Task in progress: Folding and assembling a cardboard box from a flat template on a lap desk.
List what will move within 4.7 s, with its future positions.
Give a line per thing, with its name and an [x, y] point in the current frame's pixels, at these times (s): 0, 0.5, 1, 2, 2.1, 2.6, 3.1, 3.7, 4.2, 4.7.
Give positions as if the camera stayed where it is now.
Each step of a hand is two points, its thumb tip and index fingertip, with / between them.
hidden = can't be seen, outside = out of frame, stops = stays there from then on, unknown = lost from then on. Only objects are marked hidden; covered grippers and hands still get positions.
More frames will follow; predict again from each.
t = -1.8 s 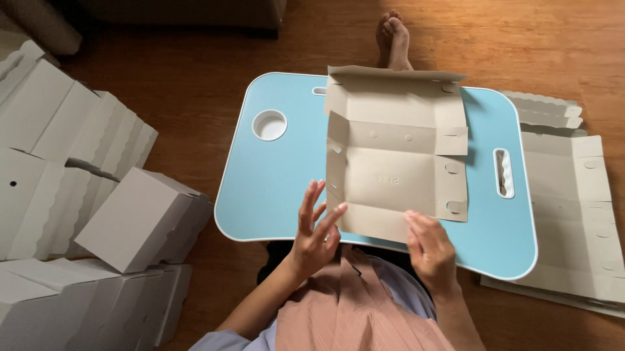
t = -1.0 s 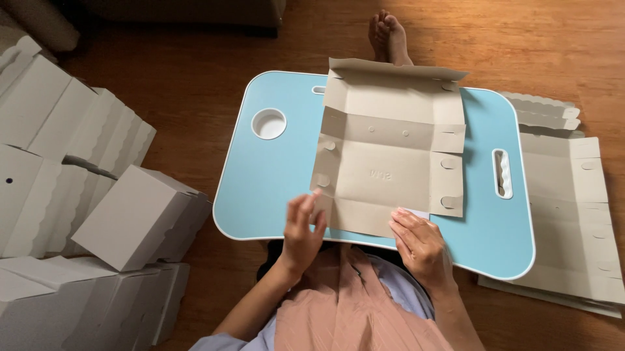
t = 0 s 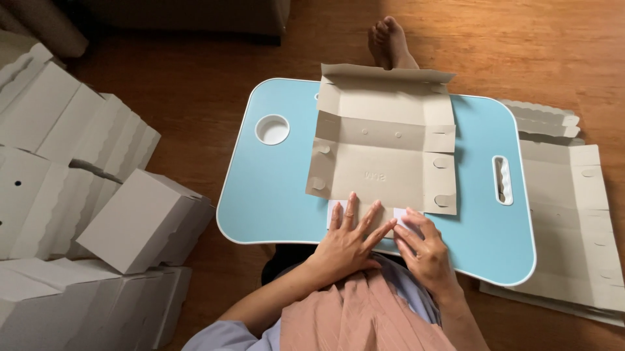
left hand: [379, 268]/[393, 219] [377, 263]/[395, 229] [371, 253]/[395, 230] [308, 190]/[298, 160] [308, 191]/[292, 160] [355, 208]/[342, 171] [369, 211]/[357, 186] [366, 200]/[366, 176] [365, 203]/[360, 174] [369, 205]/[362, 174]
right hand: [398, 243]/[394, 226] [452, 210]/[475, 186] [405, 205]/[420, 173] [387, 212]/[393, 191] [387, 212]/[393, 191] [386, 212]/[393, 192] [387, 211]/[394, 191] [387, 213]/[392, 192] [384, 214]/[392, 188] [376, 218]/[396, 182]

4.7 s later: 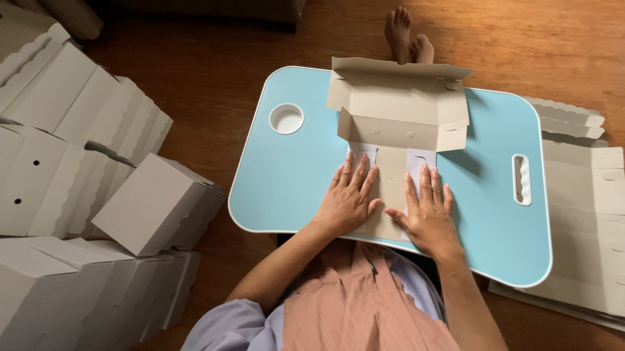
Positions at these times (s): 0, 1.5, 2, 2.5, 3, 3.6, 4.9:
left hand: [380, 200]/[374, 167] [384, 213]/[382, 177] [384, 218]/[384, 180] [383, 216]/[381, 177] [384, 218]/[382, 180] [372, 202]/[361, 160] [389, 170]/[377, 139]
right hand: [386, 213]/[408, 177] [381, 225]/[402, 183] [379, 226]/[402, 185] [533, 146]/[550, 127] [445, 148]/[484, 127] [379, 177]/[395, 144] [411, 162]/[415, 147]

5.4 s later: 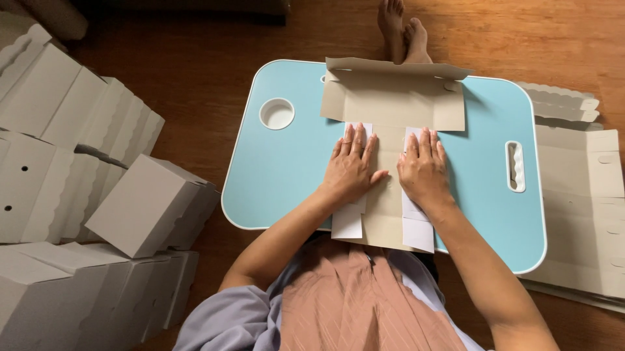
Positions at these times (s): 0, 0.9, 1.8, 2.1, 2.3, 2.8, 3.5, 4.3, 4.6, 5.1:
beige cardboard box template: [389, 146] [389, 147] [387, 147] [384, 146] [383, 146] [381, 152] [380, 155] [374, 166] stops
left hand: [388, 172]/[372, 136] [391, 178]/[380, 138] [390, 178]/[381, 137] [388, 169]/[382, 128] [359, 133]/[343, 100] [355, 128]/[343, 101] [344, 107]/[347, 97] [348, 116]/[356, 98] [349, 116]/[357, 98] [357, 116]/[357, 96]
right hand: [402, 157]/[413, 135] [415, 131]/[419, 135] [419, 124]/[443, 92] [399, 131]/[410, 108] [396, 131]/[407, 112] [392, 134]/[402, 117] [417, 98]/[414, 92] [412, 93]/[422, 88] [417, 92]/[419, 93] [400, 106]/[402, 92]

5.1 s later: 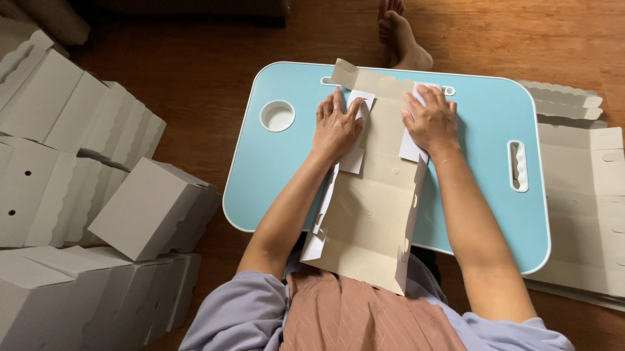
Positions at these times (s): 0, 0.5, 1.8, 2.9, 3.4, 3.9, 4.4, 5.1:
left hand: [359, 121]/[359, 101] [359, 122]/[362, 102] [375, 121]/[375, 83] [388, 116]/[373, 85] [392, 114]/[373, 81] [390, 109]/[369, 77] [388, 109]/[369, 78] [384, 111]/[370, 82]
right hand: [403, 110]/[405, 96] [414, 104]/[423, 89] [407, 109]/[417, 91] [397, 110]/[419, 92] [397, 110]/[418, 92] [400, 113]/[413, 92] stops

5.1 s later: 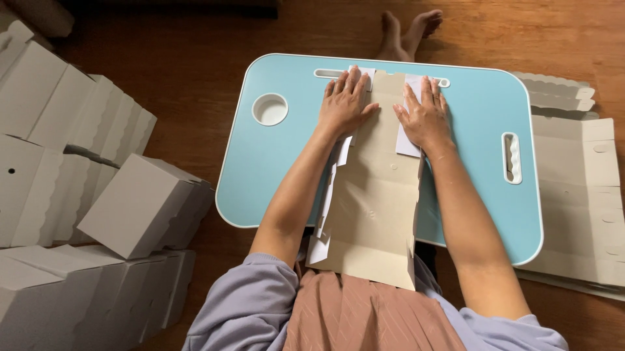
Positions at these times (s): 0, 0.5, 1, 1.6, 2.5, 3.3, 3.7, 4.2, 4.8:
beige cardboard box template: [377, 172] [375, 170] [373, 169] [374, 168] [382, 164] [383, 156] [374, 150] [366, 154] [374, 160]
left hand: [378, 105]/[365, 75] [378, 103]/[366, 73] [362, 84]/[361, 67] [304, 252]/[304, 211] [316, 239]/[316, 211] [315, 228]/[322, 214] [322, 229]/[322, 215] [314, 218]/[310, 228] [310, 222]/[317, 200]
right hand: [394, 104]/[407, 85] [395, 103]/[407, 85] [395, 103]/[407, 83] [437, 261]/[432, 209] [399, 261]/[417, 215] [388, 266]/[399, 251] [402, 257]/[399, 239] [408, 242]/[406, 231] [421, 232]/[430, 246]

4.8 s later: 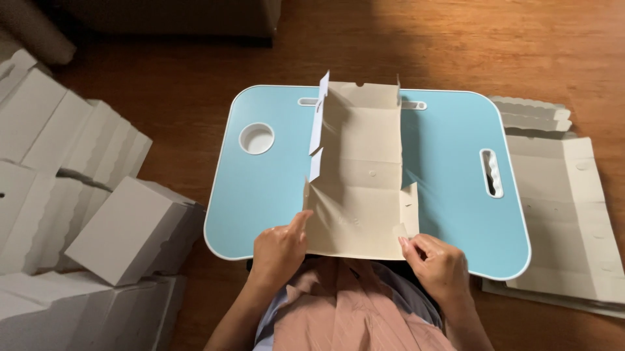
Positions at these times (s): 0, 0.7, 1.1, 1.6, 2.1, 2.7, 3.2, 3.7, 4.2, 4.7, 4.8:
beige cardboard box template: [358, 173] [351, 167] [348, 167] [349, 168] [349, 167] [349, 168] [348, 168] [348, 167] [347, 167] [358, 164] [360, 162]
left hand: [298, 233]/[304, 211] [378, 260]/[390, 231] [373, 255]/[380, 241] [373, 257]/[383, 240] [376, 262]/[386, 241] [375, 262]/[388, 239] [377, 259]/[387, 238] [376, 256]/[387, 237] [380, 258]/[392, 236] [325, 215]/[334, 188] [312, 212]/[319, 184]
right hand: [405, 240]/[415, 254] [389, 243]/[389, 239] [393, 246]/[393, 234] [384, 250]/[383, 231] [389, 244]/[387, 232] [390, 241]/[387, 234] [389, 242]/[385, 234] [389, 245]/[390, 222] [388, 244]/[387, 240] [409, 235]/[414, 223] [424, 228]/[430, 216]

